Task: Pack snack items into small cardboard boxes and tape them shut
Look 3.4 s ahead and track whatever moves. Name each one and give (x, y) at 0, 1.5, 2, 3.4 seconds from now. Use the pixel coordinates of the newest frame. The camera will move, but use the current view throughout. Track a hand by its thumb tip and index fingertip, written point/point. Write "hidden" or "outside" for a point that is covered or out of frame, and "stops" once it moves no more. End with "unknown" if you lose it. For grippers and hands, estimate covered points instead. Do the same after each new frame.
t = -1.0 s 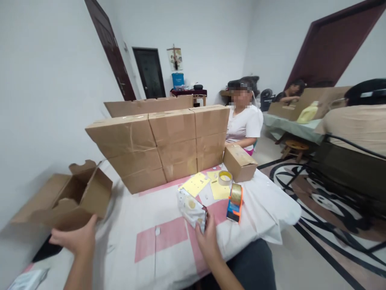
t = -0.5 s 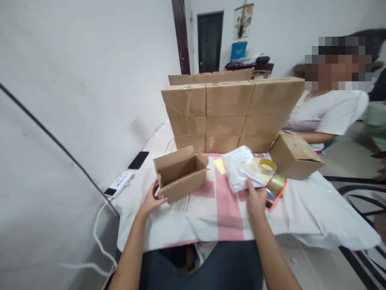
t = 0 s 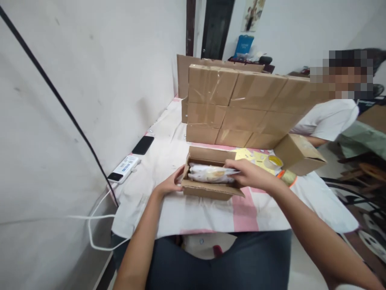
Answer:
white snack packet: (211, 173) (204, 177) (204, 177) hidden
right hand: (231, 174)/(229, 175) (251, 224)/(247, 223) (252, 210)/(243, 196) (244, 188)/(244, 183)

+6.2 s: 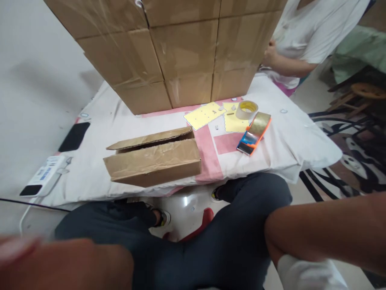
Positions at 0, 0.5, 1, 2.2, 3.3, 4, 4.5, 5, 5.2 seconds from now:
small cardboard box: (156, 160) (161, 158) (162, 155) stops
orange and blue tape dispenser: (255, 133) (255, 133) hidden (270, 156) (274, 157) (277, 158) (276, 158) (271, 160) (268, 160)

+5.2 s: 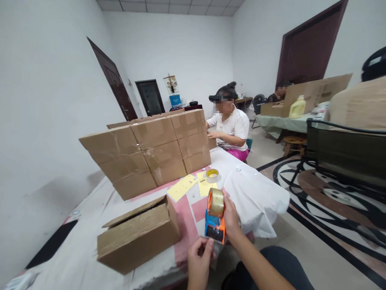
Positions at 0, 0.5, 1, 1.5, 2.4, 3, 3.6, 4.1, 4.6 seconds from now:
orange and blue tape dispenser: (216, 215) (213, 217) (209, 220) (210, 218) (207, 219) (205, 220) (200, 231) (199, 221) (210, 216)
left hand: (211, 237)/(211, 251) (207, 241)/(208, 254) (204, 247)/(204, 255) (206, 245)/(205, 259) (210, 249)/(207, 265) (208, 256)/(204, 268) unknown

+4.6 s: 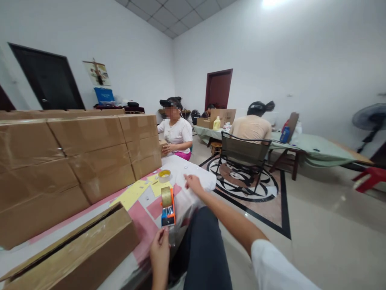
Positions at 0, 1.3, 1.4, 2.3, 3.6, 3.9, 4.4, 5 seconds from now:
right hand: (181, 176)/(184, 181) (158, 206)/(159, 208) (161, 204)/(162, 205) (173, 197)/(172, 198) (167, 197)/(165, 199) stops

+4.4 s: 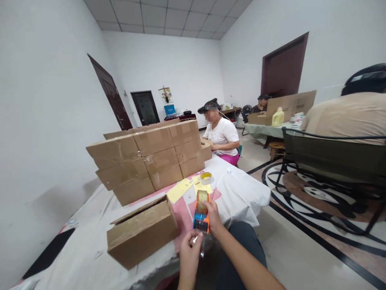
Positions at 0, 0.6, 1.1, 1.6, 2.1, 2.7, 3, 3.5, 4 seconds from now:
orange and blue tape dispenser: (201, 212) (201, 212) (198, 208) (198, 201) (199, 198) (204, 196) stops
strip of clear tape: hidden hidden (192, 255) (145, 260) (130, 272) (153, 269) (165, 253) (151, 245) (148, 209)
left hand: (202, 233)/(200, 239) (204, 233)/(201, 238) (195, 244)/(193, 249) (144, 248)/(153, 246) (125, 263)/(140, 254) (151, 261)/(158, 255) (162, 257)/(169, 245) (145, 244)/(145, 233) (145, 237)/(144, 214)
right hand: (202, 201)/(202, 202) (202, 200)/(202, 201) (197, 200)/(197, 201) (191, 198)/(195, 196) (192, 198)/(194, 195) (203, 200)/(204, 191) (166, 252)/(162, 242) (156, 234)/(156, 239) (148, 207)/(154, 210)

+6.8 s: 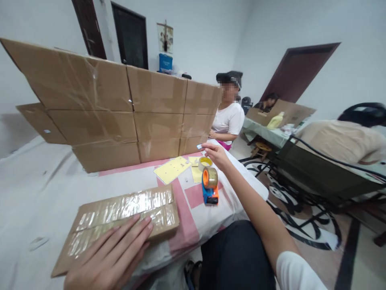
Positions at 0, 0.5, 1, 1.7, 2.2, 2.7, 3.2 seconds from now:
small cardboard box: (121, 226) (124, 240) (135, 231) (137, 229) (126, 237) (130, 240) (119, 249)
small white sticker: (200, 147) (197, 201) (183, 213) (174, 214) (170, 215) (171, 213) (167, 239)
left hand: (140, 245)/(151, 227) (143, 248)/(153, 231) (134, 244)/(148, 233) (132, 245)/(147, 232) (137, 245)/(148, 231) (139, 248)/(153, 234) (173, 257)/(156, 251)
right hand: (204, 149)/(201, 146) (196, 198)/(201, 188) (185, 213)/(184, 198) (174, 216)/(175, 203) (171, 215)/(176, 202) (170, 218)/(172, 194) (165, 245)/(165, 217)

